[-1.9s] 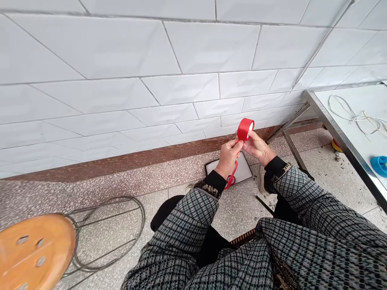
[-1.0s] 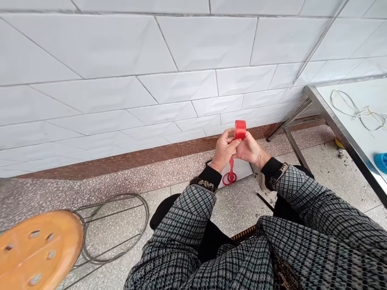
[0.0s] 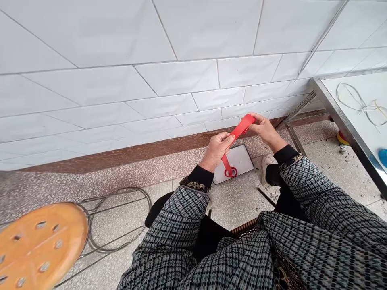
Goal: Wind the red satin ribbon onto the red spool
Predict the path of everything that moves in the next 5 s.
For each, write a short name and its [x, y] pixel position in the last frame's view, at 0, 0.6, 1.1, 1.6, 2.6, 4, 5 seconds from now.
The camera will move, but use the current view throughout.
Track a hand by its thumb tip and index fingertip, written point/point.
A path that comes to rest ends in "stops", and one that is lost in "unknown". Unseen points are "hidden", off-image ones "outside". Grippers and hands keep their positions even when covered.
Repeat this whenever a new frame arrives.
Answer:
red ribbon spool with white core: [243, 131] [245, 123] [242, 127] [242, 129] [245, 127] [241, 126] [239, 133]
left hand: [238, 136]/[233, 141] [240, 134]/[237, 142] [240, 135]/[237, 129] [243, 139]/[238, 129] [237, 135]/[232, 139] [240, 134]/[234, 143] [240, 140]/[236, 135]

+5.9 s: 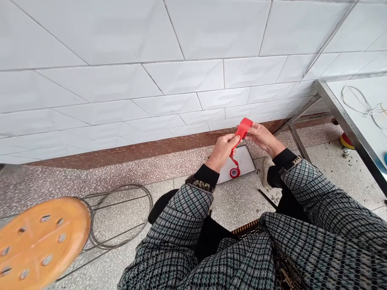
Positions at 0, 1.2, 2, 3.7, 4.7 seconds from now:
red satin ribbon: [232, 155] [232, 164] [229, 163] [233, 162] [228, 163]
left hand: [243, 135]/[241, 143] [242, 137]/[238, 131] [245, 142]/[242, 134] [244, 133]/[241, 139] [244, 140]/[241, 135]
right hand: [243, 128]/[242, 126] [242, 129]/[239, 128] [241, 133]/[236, 122] [242, 130]/[242, 129] [242, 137]/[238, 125]

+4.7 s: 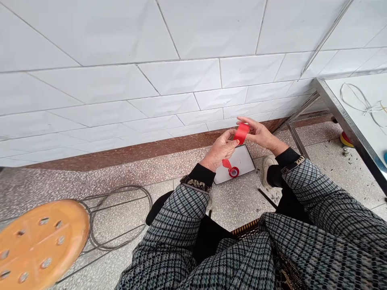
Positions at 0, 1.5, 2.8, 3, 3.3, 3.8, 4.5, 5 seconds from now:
red ribbon spool with white core: [242, 133] [244, 126] [249, 131] [251, 125] [251, 122] [244, 125] [241, 128] [240, 129]
red satin ribbon: [227, 164] [234, 164] [234, 157] [237, 156] [231, 157] [232, 156] [231, 159] [229, 159]
left hand: [243, 140]/[239, 135] [243, 134]/[240, 145] [252, 136]/[247, 131] [249, 131]/[243, 131] [245, 132]/[238, 139] [244, 133]/[235, 142] [241, 135]/[234, 143] [239, 136]/[239, 129]
right hand: [240, 137]/[236, 124] [240, 130]/[242, 130] [249, 134]/[245, 124] [252, 129]/[249, 119] [250, 125]/[248, 120] [241, 127]/[242, 126] [238, 130]/[238, 129] [239, 132]/[237, 129]

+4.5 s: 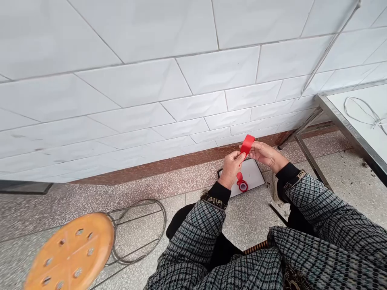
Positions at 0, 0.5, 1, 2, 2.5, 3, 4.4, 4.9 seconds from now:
red ribbon spool with white core: [248, 143] [247, 144] [247, 146] [253, 149] [250, 158] [249, 159] [251, 142] [252, 143]
red satin ribbon: [239, 175] [238, 175] [237, 173] [231, 172] [231, 172] [227, 169] [244, 174] hidden
left hand: [248, 151]/[242, 159] [246, 152]/[246, 144] [248, 153]/[245, 145] [237, 147]/[233, 154] [236, 149]/[232, 155] [231, 144]/[225, 153] [251, 149]/[247, 157] unknown
right hand: [245, 145]/[245, 145] [247, 147]/[244, 144] [244, 147]/[240, 147] [256, 151]/[250, 145] [255, 160]/[249, 156] [254, 160]/[250, 157] [251, 145]/[250, 141] [249, 144]/[246, 140]

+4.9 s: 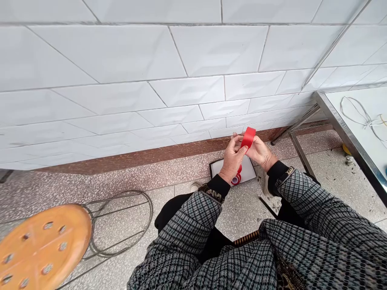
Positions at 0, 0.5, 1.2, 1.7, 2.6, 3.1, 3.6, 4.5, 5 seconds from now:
red ribbon spool with white core: [249, 137] [245, 138] [251, 135] [247, 137] [245, 139] [242, 142] [252, 130] [246, 136] [245, 138]
right hand: [246, 139]/[243, 134] [242, 141]/[240, 142] [252, 141]/[248, 131] [244, 140]/[242, 138] [240, 143]/[240, 142] [240, 147]/[237, 136] [248, 134]/[246, 129] [242, 137]/[244, 138] [242, 139]/[241, 139]

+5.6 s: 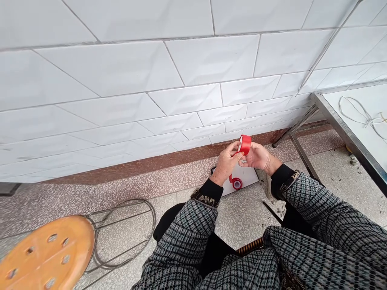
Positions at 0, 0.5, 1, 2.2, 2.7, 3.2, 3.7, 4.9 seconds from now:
red ribbon spool with white core: [244, 145] [243, 147] [250, 136] [246, 142] [242, 145] [251, 135] [249, 136] [245, 142]
left hand: [244, 154]/[243, 144] [244, 155]/[241, 147] [242, 149]/[237, 155] [243, 152]/[243, 142] [244, 153]/[242, 146] [242, 149]/[239, 152] [242, 147]/[240, 155] [244, 150]/[241, 142]
right hand: [243, 146]/[238, 145] [240, 149]/[236, 139] [249, 138]/[247, 133] [243, 145]/[241, 144] [241, 148]/[238, 137] [250, 141]/[248, 129] [245, 140]/[245, 136] [241, 145]/[240, 145]

